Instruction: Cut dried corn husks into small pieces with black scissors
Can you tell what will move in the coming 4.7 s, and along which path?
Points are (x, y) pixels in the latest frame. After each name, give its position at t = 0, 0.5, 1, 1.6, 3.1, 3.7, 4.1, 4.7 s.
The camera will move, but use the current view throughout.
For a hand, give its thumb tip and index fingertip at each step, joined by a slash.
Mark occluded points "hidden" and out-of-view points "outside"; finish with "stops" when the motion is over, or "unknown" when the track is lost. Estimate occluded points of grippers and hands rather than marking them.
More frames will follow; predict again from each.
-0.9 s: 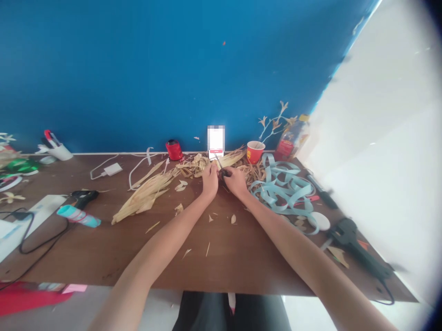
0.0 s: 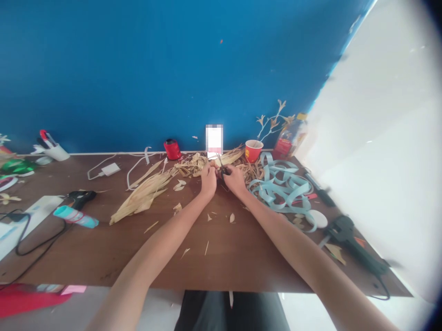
black scissors: (223, 168) (224, 168) (229, 167) (229, 166) (232, 165) stops
left hand: (215, 168)/(217, 169) (216, 167)/(218, 173) (216, 170)/(220, 171) (220, 169)/(223, 173) (222, 172)/(223, 177) (224, 169)/(221, 177) (224, 168)/(222, 177) (224, 169)/(225, 179)
right hand: (222, 173)/(219, 170) (223, 173)/(220, 169) (225, 170)/(224, 165) (225, 171)/(226, 161) (230, 170)/(229, 160) (227, 169)/(228, 159) (227, 168)/(228, 157) (228, 166)/(232, 154)

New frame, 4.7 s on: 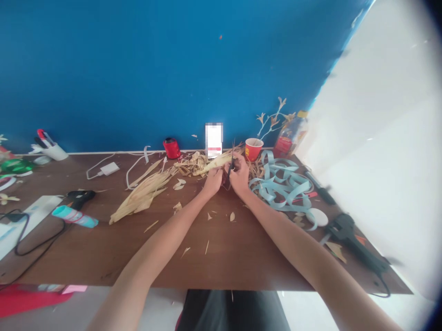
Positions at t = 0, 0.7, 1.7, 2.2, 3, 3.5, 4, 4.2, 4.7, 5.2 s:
right hand: (228, 165)/(231, 153) (228, 166)/(230, 155) (228, 167)/(230, 156) (227, 167)/(229, 158) (227, 168)/(229, 159) (226, 168)/(227, 159) (226, 167)/(227, 160) (225, 167)/(227, 160) (226, 168)/(227, 159) (223, 170)/(223, 162)

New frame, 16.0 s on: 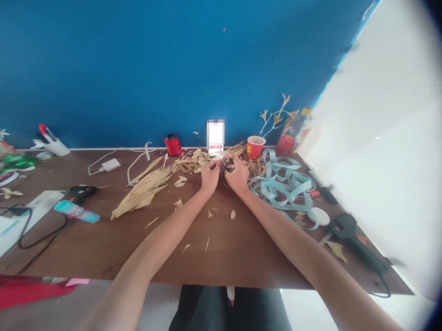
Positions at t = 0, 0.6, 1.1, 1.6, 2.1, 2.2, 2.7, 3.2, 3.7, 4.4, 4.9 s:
black scissors: (228, 164) (227, 165) (227, 165) (227, 166) (231, 163) (231, 163) (231, 163) (232, 162) stops
right hand: (227, 168)/(226, 158) (228, 170)/(224, 158) (228, 170)/(225, 159) (227, 170)/(225, 159) (229, 168)/(228, 157) (229, 168)/(228, 157) (230, 167)/(229, 158) (230, 166)/(230, 159) (231, 167)/(232, 159) (235, 165)/(235, 158) (229, 165)/(231, 157)

